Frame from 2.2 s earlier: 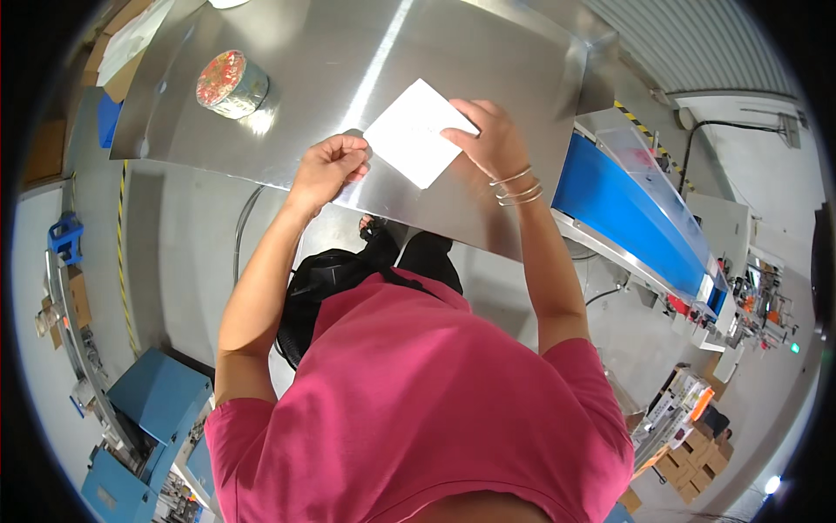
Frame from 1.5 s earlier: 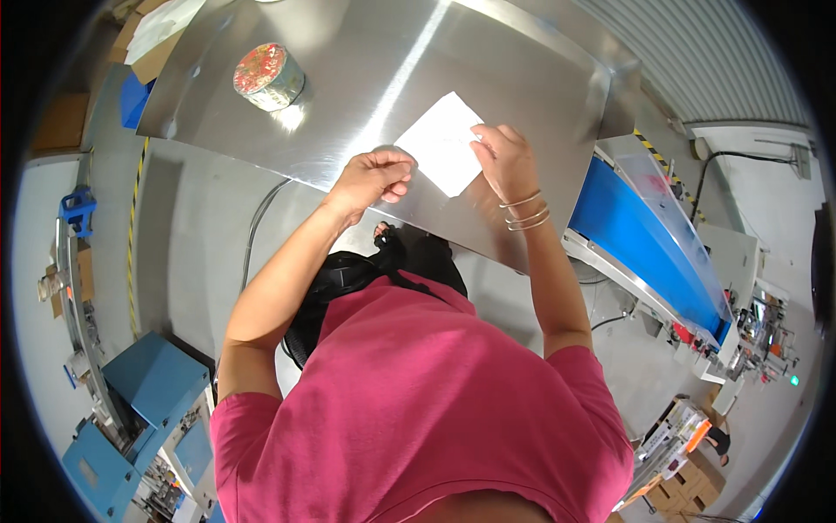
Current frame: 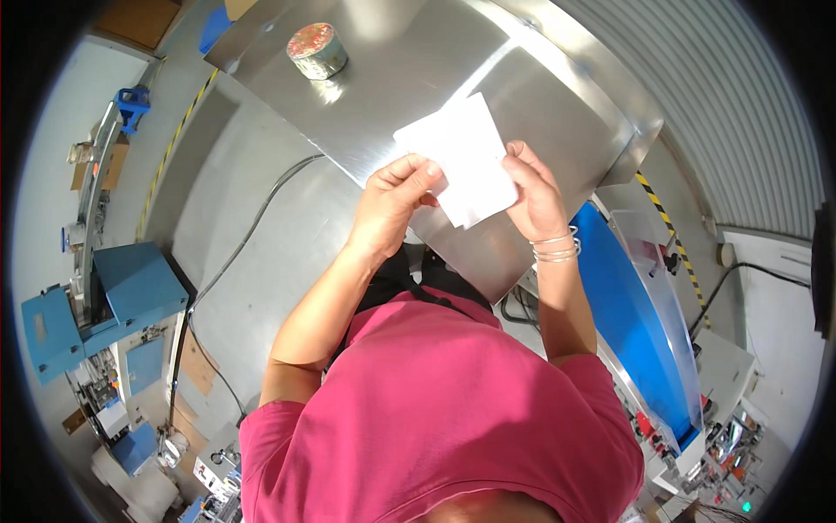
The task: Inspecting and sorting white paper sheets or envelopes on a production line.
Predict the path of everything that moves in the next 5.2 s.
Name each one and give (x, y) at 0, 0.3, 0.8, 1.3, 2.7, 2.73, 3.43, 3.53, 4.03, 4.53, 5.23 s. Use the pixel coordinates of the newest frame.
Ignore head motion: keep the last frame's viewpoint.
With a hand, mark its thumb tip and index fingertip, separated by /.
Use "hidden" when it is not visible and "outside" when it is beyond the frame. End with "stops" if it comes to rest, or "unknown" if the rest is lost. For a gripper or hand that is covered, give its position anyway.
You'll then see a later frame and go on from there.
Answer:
white paper napkin printed COMMUNE: (461, 160) (413, 161) (370, 136) (357, 130) (356, 209) (355, 208) (373, 173) (375, 175) (361, 181) (338, 192) (345, 199)
left hand: (433, 166)/(442, 164) (413, 160)/(409, 149) (341, 135)/(346, 118) (271, 106)/(257, 77) (306, 199)/(342, 175) (305, 198)/(340, 174) (284, 196)/(293, 162) (292, 198)/(291, 161) (293, 241)/(261, 161) (272, 243)/(255, 192) (273, 248)/(267, 205)
right hand: (507, 159)/(502, 150) (430, 189)/(450, 139) (378, 126)/(385, 110) (410, 62)/(414, 50) (417, 151)/(433, 118) (420, 150)/(427, 130) (445, 105)/(440, 104) (447, 103)/(441, 103) (461, 92)/(441, 97) (404, 163)/(403, 112) (423, 187)/(421, 126)

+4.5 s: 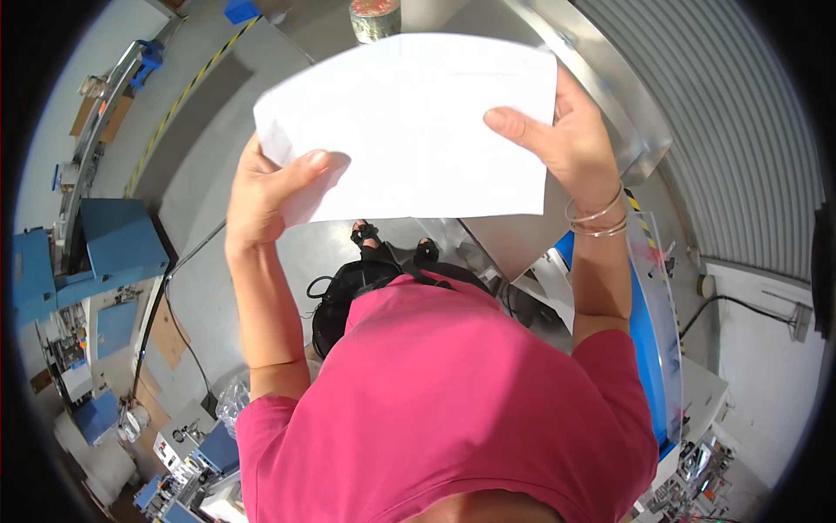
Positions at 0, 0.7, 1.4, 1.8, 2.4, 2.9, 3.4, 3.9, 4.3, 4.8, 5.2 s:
white paper napkin printed COMMUNE: (409, 128) (409, 138) (419, 149) (405, 136) (400, 139) (401, 143) (395, 146) (418, 136) (423, 136) (427, 162) (452, 160)
left hand: (330, 160)/(315, 113) (333, 164)/(328, 126) (315, 132)/(318, 123) (304, 118)/(311, 115) (294, 141)/(297, 121) (302, 127)/(310, 126) (296, 127)/(304, 125) (359, 185)/(340, 122) (364, 172)/(350, 125) (383, 239)/(381, 159) (352, 172)/(354, 124)
right hand: (500, 104)/(497, 67) (505, 132)/(502, 87) (523, 101)/(491, 87) (498, 152)/(494, 87) (511, 149)/(497, 102) (505, 156)/(498, 96) (499, 161)/(495, 100) (536, 137)/(535, 91) (543, 139)/(538, 93) (535, 137)/(516, 101) (554, 140)/(542, 100)

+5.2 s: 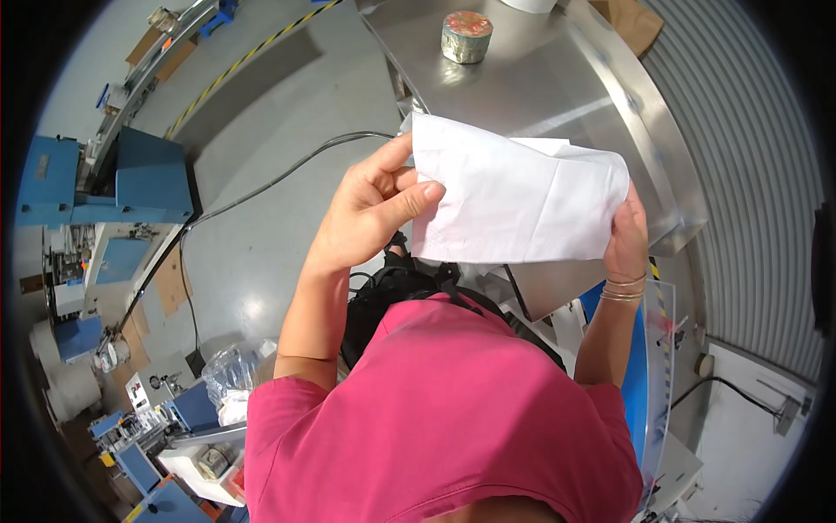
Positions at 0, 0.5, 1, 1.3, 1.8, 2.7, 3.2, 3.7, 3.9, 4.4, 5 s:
white paper napkin printed COMMUNE: (520, 197) (508, 168) (512, 167) (512, 179) (510, 197) (509, 210) (505, 211) (506, 210) (501, 211) (487, 210) (498, 186)
left hand: (435, 186)/(443, 139) (440, 173)/(441, 131) (417, 166)/(423, 136) (410, 154)/(418, 141) (409, 155)/(410, 147) (398, 178)/(395, 156) (394, 186)/(390, 167) (376, 148)/(386, 139) (369, 144)/(384, 139) unknown
right hand: (609, 200)/(605, 160) (599, 214)/(590, 182) (612, 187)/(604, 174) (610, 191)/(604, 175) (607, 194)/(597, 176) (598, 217)/(611, 209) (591, 225)/(612, 216) (596, 195)/(604, 175) (595, 193)/(598, 172) (588, 193)/(595, 169) (576, 183)/(584, 151)

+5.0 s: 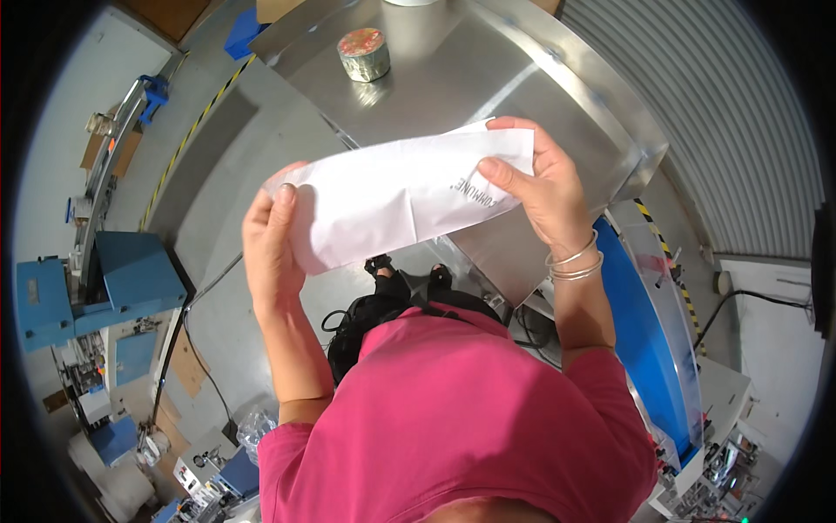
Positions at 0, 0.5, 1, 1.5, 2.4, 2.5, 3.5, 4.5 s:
white paper napkin printed COMMUNE: (406, 197) (434, 190) (445, 192) (453, 185) (461, 165) (461, 165) (455, 180) (431, 181)
left hand: (288, 191)/(303, 180) (347, 186)/(350, 177) (363, 194)/(361, 170) (345, 180)/(356, 179) (380, 187)/(389, 184) (382, 187)/(390, 186) (367, 177)/(380, 176) (315, 173)/(330, 161)
right hand: (484, 164)/(487, 126) (514, 161)/(519, 122) (528, 171)/(533, 131) (545, 163)/(549, 131) (568, 140)/(563, 114) (568, 140)/(563, 114) (552, 152)/(558, 121) (543, 154)/(542, 126)

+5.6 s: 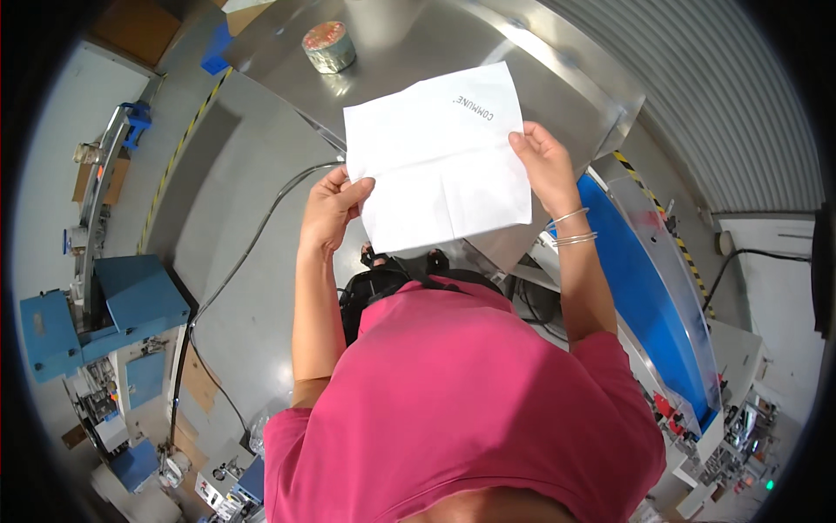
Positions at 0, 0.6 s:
white paper napkin printed COMMUNE: (438, 160) (454, 197)
left hand: (369, 179)/(370, 173) (400, 202)/(402, 206)
right hand: (509, 137)/(502, 131) (516, 203)/(523, 181)

